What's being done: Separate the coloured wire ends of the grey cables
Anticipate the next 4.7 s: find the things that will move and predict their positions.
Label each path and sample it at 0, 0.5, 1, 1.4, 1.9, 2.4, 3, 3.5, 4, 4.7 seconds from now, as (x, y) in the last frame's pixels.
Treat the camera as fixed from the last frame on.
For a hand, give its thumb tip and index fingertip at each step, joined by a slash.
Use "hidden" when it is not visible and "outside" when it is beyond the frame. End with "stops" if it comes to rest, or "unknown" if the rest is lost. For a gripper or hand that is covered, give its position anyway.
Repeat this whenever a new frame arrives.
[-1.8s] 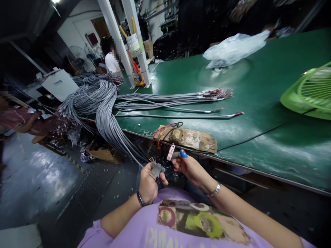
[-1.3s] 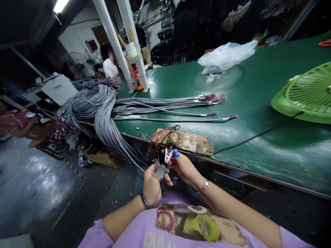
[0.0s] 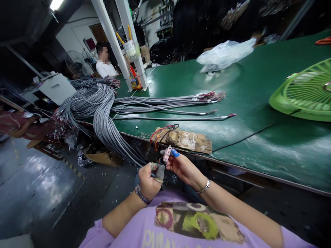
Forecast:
small bunch of grey cables: (170, 118) (170, 118) (170, 118) (170, 118) (170, 118) (170, 118) (170, 118) (170, 118) (170, 118) (164, 110)
left hand: (163, 171)/(162, 173) (160, 167)/(158, 169) (162, 167)/(161, 170) (162, 168)/(162, 171) (158, 168)/(155, 168) (160, 165)/(158, 168) (162, 167)/(160, 170) (166, 177)/(162, 166) (144, 139)/(144, 133) (159, 114)/(153, 107)
right hand: (171, 150)/(166, 154) (169, 148)/(167, 156) (171, 148)/(165, 150) (171, 148)/(166, 151) (173, 152)/(167, 156) (172, 149)/(165, 156) (173, 147)/(165, 151) (178, 157)/(180, 164) (195, 125)/(194, 125) (198, 123)/(196, 126)

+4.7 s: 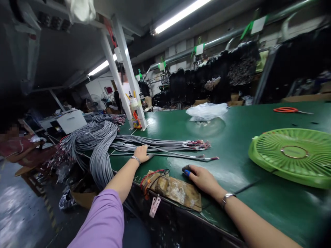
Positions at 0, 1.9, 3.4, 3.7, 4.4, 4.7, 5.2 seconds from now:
small bunch of grey cables: (155, 154) outside outside outside outside outside outside
left hand: (153, 155)/(148, 148) outside (133, 239)/(140, 239) outside outside outside/(140, 237) outside/(110, 244)
right hand: (186, 172)/(185, 174) (190, 170)/(187, 165) (193, 175)/(197, 169) (154, 240)/(150, 225) outside outside outside

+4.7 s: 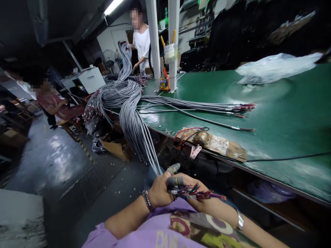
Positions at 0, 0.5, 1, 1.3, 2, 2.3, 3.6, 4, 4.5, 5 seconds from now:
small bunch of grey cables: (170, 186) (146, 178) (168, 168) (168, 168) (169, 167) (175, 170) (166, 161) (167, 162) (166, 163) (170, 167)
left hand: (179, 193)/(181, 171) (151, 173)/(156, 171) (184, 171)/(186, 165) (186, 177)/(188, 169) (185, 171)/(185, 170) (190, 176)/(188, 176) (180, 164)/(179, 170) (181, 165)/(180, 173) (179, 166)/(181, 176) (184, 174)/(183, 182)
right hand: (178, 192)/(169, 185) (188, 179)/(183, 176) (185, 183)/(182, 183) (185, 179)/(180, 179) (191, 176)/(187, 171) (188, 172)/(189, 175) (188, 174)/(189, 180) (187, 172)/(186, 169) (193, 168)/(187, 177) (188, 169)/(187, 175)

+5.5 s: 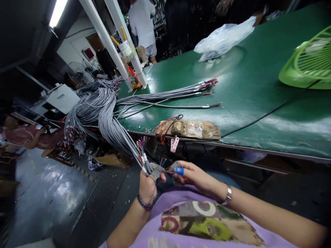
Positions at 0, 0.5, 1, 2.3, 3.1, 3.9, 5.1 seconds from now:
small bunch of grey cables: (147, 167) (151, 168) (149, 167) (149, 168) (156, 170) (152, 169) (151, 166)
left hand: (161, 166)/(162, 173) (164, 168)/(166, 176) (162, 166)/(164, 175) (162, 167)/(164, 172) (172, 175)/(171, 186) (167, 170)/(167, 181) (165, 165)/(166, 174)
right hand: (172, 171)/(175, 175) (165, 168)/(166, 170) (167, 169)/(170, 176) (169, 174)/(179, 182) (169, 171)/(172, 166) (169, 166)/(168, 167) (177, 154)/(177, 164)

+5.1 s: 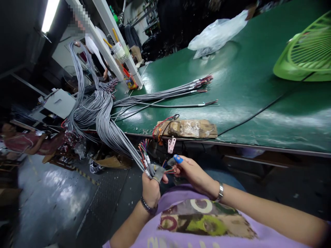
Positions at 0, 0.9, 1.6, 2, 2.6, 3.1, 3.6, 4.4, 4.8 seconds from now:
small bunch of grey cables: (148, 169) (154, 171) (151, 166) (153, 159) (152, 162) (154, 163) stops
left hand: (163, 167)/(164, 176) (167, 171)/(168, 180) (168, 168)/(166, 174) (170, 161)/(168, 166) (170, 164)/(168, 170) (168, 160)/(170, 169) (169, 162)/(171, 171) (168, 158)/(171, 168) (168, 159)/(171, 169)
right hand: (174, 156)/(175, 166) (171, 155)/(173, 161) (180, 141)/(175, 152) (174, 139)/(168, 145) (175, 139)/(169, 146) (173, 139)/(167, 144) (176, 137)/(168, 144) (174, 139)/(167, 146) (172, 140)/(168, 145)

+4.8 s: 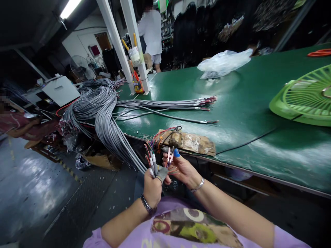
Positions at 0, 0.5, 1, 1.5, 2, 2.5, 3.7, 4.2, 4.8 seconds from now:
left hand: (166, 167)/(167, 178) (164, 170)/(166, 181) (164, 166)/(166, 176) (166, 167)/(168, 176) (164, 167)/(167, 176) (162, 173)/(166, 182) (166, 171)/(165, 181) (171, 168)/(170, 177) (170, 168)/(168, 177)
right hand: (172, 149)/(167, 153) (178, 149)/(167, 154) (174, 149)/(168, 153) (173, 149)/(166, 154) (179, 150)/(169, 154) (174, 168)/(167, 170) (178, 156)/(172, 164) (175, 149)/(168, 153) (178, 148)/(169, 156)

